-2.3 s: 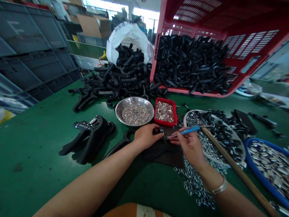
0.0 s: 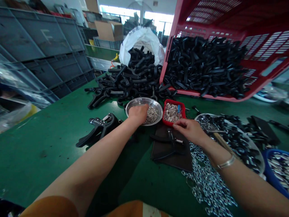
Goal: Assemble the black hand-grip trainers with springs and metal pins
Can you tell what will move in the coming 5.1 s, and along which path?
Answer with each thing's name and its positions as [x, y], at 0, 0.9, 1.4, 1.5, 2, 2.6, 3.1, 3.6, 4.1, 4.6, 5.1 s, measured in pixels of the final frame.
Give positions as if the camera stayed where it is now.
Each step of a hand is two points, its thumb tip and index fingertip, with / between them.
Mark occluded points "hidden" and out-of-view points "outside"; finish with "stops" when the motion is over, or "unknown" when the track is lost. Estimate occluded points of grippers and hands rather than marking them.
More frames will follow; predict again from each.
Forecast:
black hand-grip trainer: [171, 146] [171, 146] [170, 147] [170, 147] [171, 147] [168, 148] [168, 148] [166, 145] [165, 145] [170, 147] [172, 147]
left hand: [146, 113]/[146, 110] [161, 119]/[160, 119] [170, 134]/[168, 134] [170, 134]/[168, 134] [170, 135]/[167, 134] [179, 131]/[175, 137] [171, 131]/[171, 134] [164, 135]/[164, 134] [162, 134]/[166, 134] [174, 137]/[175, 138] [176, 138]/[175, 138]
right hand: [174, 125]/[174, 127] [188, 143]/[186, 142] [188, 142]/[188, 141] [188, 142]/[188, 141] [189, 146]/[184, 147] [179, 137]/[178, 135] [177, 140]/[176, 142] [174, 142]/[175, 146] [174, 141]/[175, 142] [180, 157]/[175, 146] [183, 158]/[177, 146]

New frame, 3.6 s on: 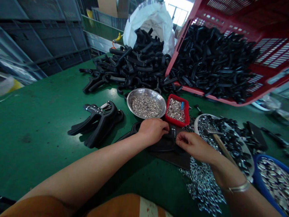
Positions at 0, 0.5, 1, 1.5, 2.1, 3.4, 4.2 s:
black hand-grip trainer: [168, 142] [168, 142] [173, 145] [174, 145] [177, 146] stops
left hand: [167, 131]/[167, 131] [166, 131]/[169, 131] [177, 135]/[178, 136] [178, 137]/[178, 136] [178, 138]/[176, 138] [177, 138]/[176, 137] [176, 140]/[187, 135]
right hand: [177, 141]/[177, 145] [177, 139]/[177, 141] [181, 155]/[178, 144] [183, 157]/[179, 145] stops

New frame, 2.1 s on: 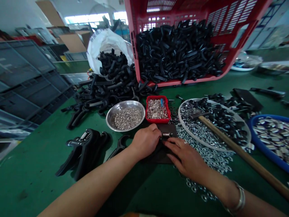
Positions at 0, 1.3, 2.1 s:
left hand: [159, 136]/[159, 136] [159, 136]/[159, 136] [157, 139]/[166, 130]

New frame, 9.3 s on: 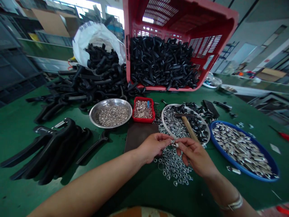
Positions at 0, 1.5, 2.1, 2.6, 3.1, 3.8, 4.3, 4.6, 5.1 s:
short black plastic grip handle: hidden [141, 91] [155, 118] [159, 121] [156, 144] [148, 137] [150, 140] stops
silver coil spring: [175, 144] [182, 137] [183, 127] [182, 123] [163, 128] [146, 124] [151, 125] [151, 125] [154, 126]
small metal eye nut: hidden hidden hidden hidden hidden hidden hidden [179, 127] [158, 128]
left hand: [172, 140]/[172, 140] [140, 87]/[139, 87] [160, 122]/[158, 118] [160, 114]/[160, 123] [156, 128]/[162, 138] [147, 124]/[152, 129] [150, 125]/[154, 131] [151, 125]/[154, 132] [152, 126]/[157, 132]
right hand: [180, 144]/[176, 143] [184, 134]/[181, 131] [185, 122]/[184, 120] [185, 119]/[183, 117] [165, 124]/[162, 123] [177, 147]/[175, 147] [182, 132]/[179, 131] [180, 128]/[177, 128] [161, 128]/[160, 126]

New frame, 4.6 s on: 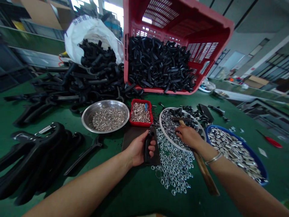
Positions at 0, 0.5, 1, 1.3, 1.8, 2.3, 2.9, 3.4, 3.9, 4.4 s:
short black plastic grip handle: [148, 147] [148, 146] [147, 148] [145, 149] [145, 147] [143, 146] [145, 140] [149, 135] [144, 139] [146, 138]
silver coil spring: [150, 131] [153, 131] [149, 133] [147, 131] [147, 130] [147, 128] [147, 125] [149, 122] [143, 123] [148, 125]
black adjusting knob with bolt: hidden hidden hidden hidden [179, 111] [160, 138] [152, 149] [161, 138] [155, 130] [157, 136]
small metal eye nut: [177, 132] [157, 134] [153, 134] [153, 131] [152, 132] [151, 134] hidden hidden hidden hidden
left hand: [149, 131]/[153, 138] [150, 131]/[155, 138] [150, 130]/[152, 136] [152, 131]/[152, 134] [150, 129]/[151, 135] [148, 130]/[152, 135] [147, 144]/[152, 140] [158, 135]/[154, 132] [153, 129]/[149, 131] [155, 131]/[151, 134]
right hand: [178, 133]/[175, 133] [161, 134]/[159, 133] [152, 136]/[153, 133] [156, 133]/[155, 129] [178, 113]/[178, 111] [161, 141]/[158, 132] [154, 154]/[153, 145] [163, 129]/[162, 147] [156, 131]/[158, 139] [158, 133]/[159, 144]

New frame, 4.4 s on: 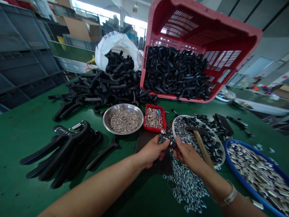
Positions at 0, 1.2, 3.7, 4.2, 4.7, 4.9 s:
wooden-handled hammer: [205, 154] [211, 166] [196, 166] [205, 160] [204, 142] [204, 142]
short black plastic grip handle: [161, 145] [153, 146] [157, 150] [157, 149] [170, 138] [166, 138]
silver coil spring: [163, 132] [168, 149] [169, 152] [168, 150] [180, 134] hidden
black adjusting knob with bolt: [173, 145] [160, 154] [163, 158] [162, 156] [176, 146] [175, 139]
left hand: [173, 139]/[167, 141] [161, 131]/[158, 127] [163, 163]/[158, 145] [163, 162]/[157, 144] [181, 155]/[169, 131] [159, 125]/[147, 123]
right hand: [176, 142]/[174, 153] [203, 155]/[206, 155] [210, 201]/[208, 174] [212, 187]/[211, 164] [184, 140]/[178, 138] [172, 126]/[173, 132]

